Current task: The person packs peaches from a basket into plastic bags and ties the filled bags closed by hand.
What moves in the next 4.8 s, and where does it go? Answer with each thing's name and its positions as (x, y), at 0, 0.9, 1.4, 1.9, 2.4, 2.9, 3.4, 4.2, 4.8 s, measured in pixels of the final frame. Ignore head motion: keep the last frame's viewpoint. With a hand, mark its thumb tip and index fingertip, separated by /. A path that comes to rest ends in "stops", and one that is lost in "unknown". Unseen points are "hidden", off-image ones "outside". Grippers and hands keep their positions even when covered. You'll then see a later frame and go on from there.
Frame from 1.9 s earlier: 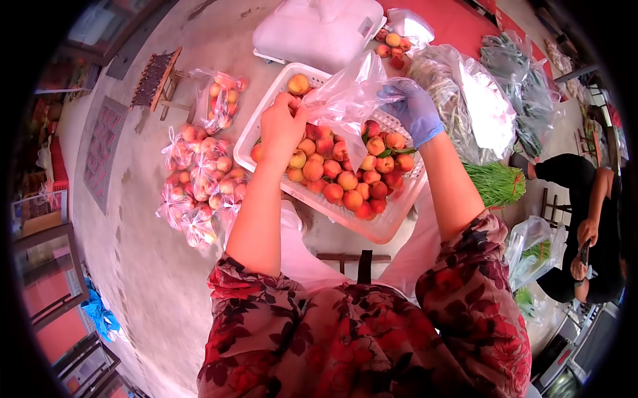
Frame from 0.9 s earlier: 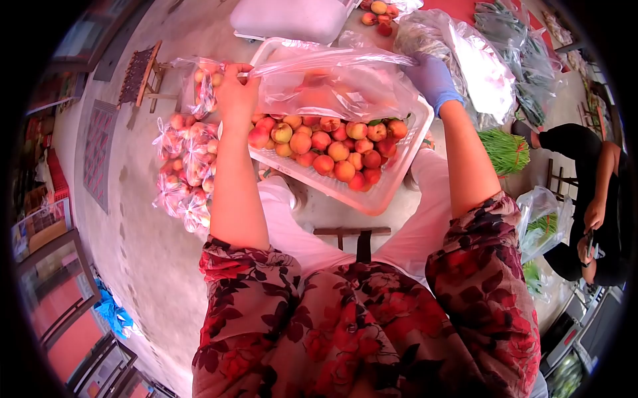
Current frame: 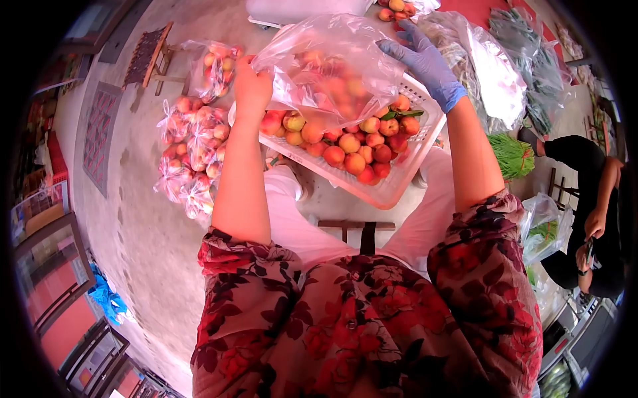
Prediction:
clear plastic bag: (329, 70) (315, 89) (318, 91) (318, 91) (311, 93) (314, 94) (346, 130) (349, 162) (323, 167)
yellow-orange peach: hidden hidden hidden hidden (375, 129) (359, 116) (357, 130) hidden hidden
red peach: hidden hidden hidden hidden (367, 153) (363, 149) (381, 136) hidden hidden
left hand: (266, 69)/(254, 58) (273, 89)/(275, 81) (269, 88)/(270, 81) (275, 85)/(277, 78) (270, 83)/(272, 76) (280, 86)/(284, 78) (319, 115)/(328, 113) (315, 153)/(320, 163) (307, 151)/(317, 162)
right hand: (391, 41)/(401, 30) (331, 163)/(336, 141) (333, 162)/(341, 140) (337, 161)/(342, 139) (378, 131)/(371, 132) (373, 124)/(348, 123) (373, 117)/(382, 120) (339, 138)/(341, 131) (295, 130)/(284, 108)

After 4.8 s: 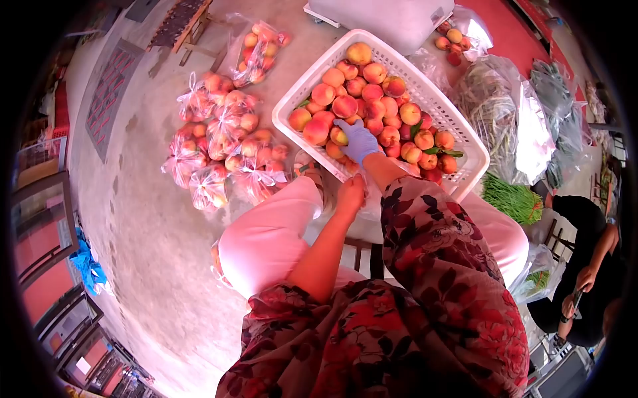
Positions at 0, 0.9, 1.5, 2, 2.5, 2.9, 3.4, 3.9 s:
clear plastic bag: (371, 194) (396, 197) (382, 193) (368, 188) (377, 175) (385, 193) (378, 184) (356, 170)
yellow peach: (340, 135) (400, 185) hidden hidden hidden hidden hidden hidden
pink-orange peach: hidden hidden hidden hidden (349, 104) (396, 158) hidden hidden
left hand: (358, 174)/(364, 187) (380, 192)/(368, 183) (345, 173)/(349, 170) (354, 164)/(352, 167) (351, 161)/(355, 160) (338, 159)/(343, 159) (345, 153)/(342, 150) (342, 146)/(344, 147)
right hand: (345, 146)/(339, 120) (403, 185)/(398, 184) (376, 148)/(376, 143) (321, 135)/(319, 111) (347, 113)/(355, 105) (406, 155)/(394, 149) (389, 153)/(392, 148) (337, 111)/(363, 99)

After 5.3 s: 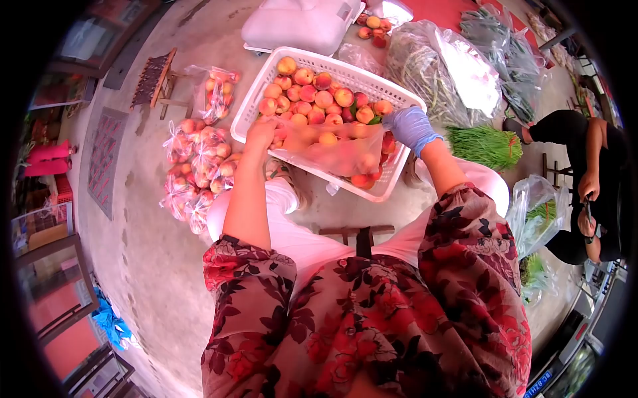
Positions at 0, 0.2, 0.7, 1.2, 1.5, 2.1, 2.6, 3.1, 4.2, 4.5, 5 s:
clear plastic bag: (329, 147) (319, 121) (312, 108) (312, 104) (311, 101) (324, 104) (327, 101) (327, 106) (319, 102) (325, 97) (318, 100)
pale yellow peach: hidden hidden hidden hidden hidden (368, 169) (365, 158) (360, 141) (339, 100) stops
left hand: (275, 117)/(279, 126) (245, 97)/(252, 98) (271, 115)/(269, 116) (275, 111)/(279, 109) (278, 110)/(283, 109) (301, 110)/(305, 106) (299, 104)/(303, 99) (305, 108)/(305, 105) (278, 97)/(277, 99) (290, 89)/(289, 89) (283, 95)/(284, 95)
right hand: (392, 125)/(390, 123) (390, 90)/(382, 89) (366, 83)/(361, 81) (344, 124)/(346, 117) (338, 153)/(341, 141) (353, 163)/(355, 162) (357, 175)/(358, 172) (354, 117)/(340, 119) (371, 138)/(375, 141) (371, 157)/(377, 143) (361, 156)/(357, 156)

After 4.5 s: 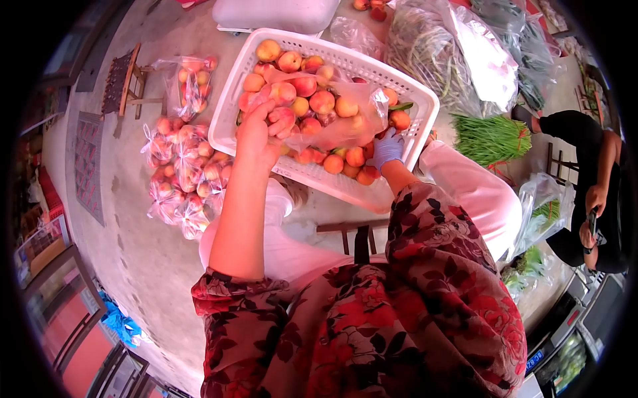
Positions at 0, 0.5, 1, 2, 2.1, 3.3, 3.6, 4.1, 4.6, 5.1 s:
clear plastic bag: (321, 109) (311, 113) (308, 117) (321, 97) (319, 99) (324, 101) (322, 106) (315, 103) (314, 115) (283, 124)
dark red peach: (371, 150) (361, 169) (305, 115) hidden hidden hidden hidden hidden hidden hidden
orange peach with leaves: (400, 119) (400, 119) (400, 119) hidden hidden hidden hidden hidden (416, 85) (304, 108)
orange peach: hidden hidden hidden hidden hidden hidden (383, 101) (381, 92) (376, 78) (338, 100)
left hand: (272, 102)/(271, 102) (264, 110)/(265, 109) (255, 111)/(255, 101) (281, 98)/(277, 102) (275, 102)/(270, 107) (283, 106)/(282, 91) (278, 111)/(278, 102) (282, 110)/(280, 95) (275, 120)/(276, 104) (256, 126)/(250, 128)
right hand: (373, 159)/(380, 140) (366, 173)/(359, 167) (304, 119)/(320, 105) (379, 90)/(394, 97) (379, 97)/(401, 104) (364, 111)/(359, 96) (379, 100)/(382, 99) (360, 128)/(359, 113) (436, 81)/(389, 73) (299, 120)/(315, 95)

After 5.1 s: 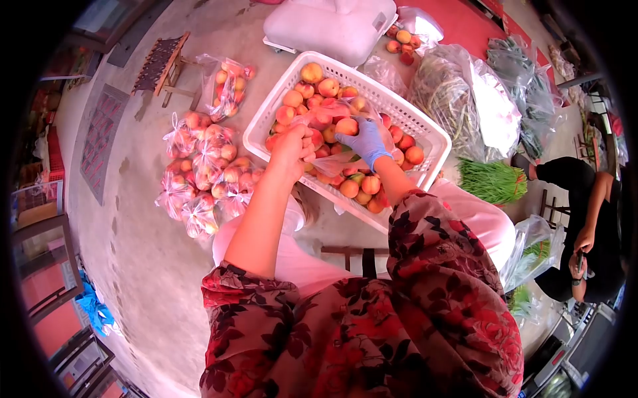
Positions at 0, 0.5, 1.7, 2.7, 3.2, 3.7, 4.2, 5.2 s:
clear plastic bag: (334, 134) (348, 138) (336, 104) (333, 98) (317, 105) (308, 105) (311, 108) (290, 103)
orange peach with leaves: (347, 127) (375, 137) (371, 94) (342, 89) (334, 94) hidden hidden hidden
orange peach: (379, 125) (344, 141) hidden hidden hidden hidden hidden hidden
yellow and red peach: hidden hidden hidden (377, 150) (377, 119) (298, 100) (306, 112) (287, 101)
orange peach: hidden hidden hidden hidden (351, 128) (303, 124) (309, 139) (296, 123)
left hand: (310, 131)/(305, 131) (305, 128)/(309, 116) (250, 87)/(257, 75) (294, 102)/(293, 90) (287, 104)/(289, 91) (276, 105)/(278, 91) (252, 92)/(264, 79) (231, 92)/(249, 84)
right hand: (338, 137)/(354, 119) (396, 128)/(397, 127) (409, 64)/(393, 59) (371, 156)/(388, 143) (386, 125)/(360, 112) (323, 104)/(315, 83) (392, 48)/(392, 60) (330, 42)/(327, 53)

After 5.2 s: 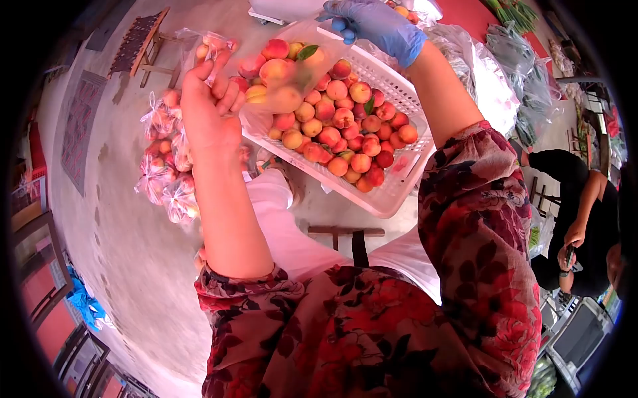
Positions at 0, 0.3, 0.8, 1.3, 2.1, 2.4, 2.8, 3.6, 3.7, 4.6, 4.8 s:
clear plastic bag: (279, 76) (310, 67) (317, 74) (316, 68) (278, 82) (259, 94) (234, 80) (267, 82) (268, 75) (310, 69) (337, 60)
yellow and red peach: (276, 73) (286, 72) (302, 65) (299, 60) hidden hidden hidden hidden hidden hidden hidden
orange peach: (286, 99) (296, 93) (313, 84) (311, 78) hidden hidden hidden hidden hidden hidden hidden
large dark red peach: hidden hidden hidden hidden hidden (283, 71) (265, 74) (302, 37) (284, 50) (400, 75) (428, 53)
red-orange peach: hidden hidden hidden hidden hidden (310, 101) (300, 113) (289, 71) (275, 82) hidden hidden
left hand: (209, 64)/(231, 54) (271, 59)/(278, 54) (277, 54)/(287, 48) (275, 62)/(280, 52) (239, 70)/(251, 60) (244, 72)/(238, 63) (269, 79)/(265, 66) (218, 59)/(247, 58) (212, 59)/(245, 56) (227, 43)/(254, 40) (269, 18)/(298, 19)
right hand: (330, 8)/(325, 20) (379, 42)/(365, 42) (397, 132)/(401, 125) (357, 93)/(372, 79) (267, 82)/(264, 79) (297, 56)/(278, 71) (287, 54)/(259, 79) (315, 31)/(291, 39) (292, 45)/(282, 50) (420, 76)/(401, 68) (444, 52)/(427, 49)

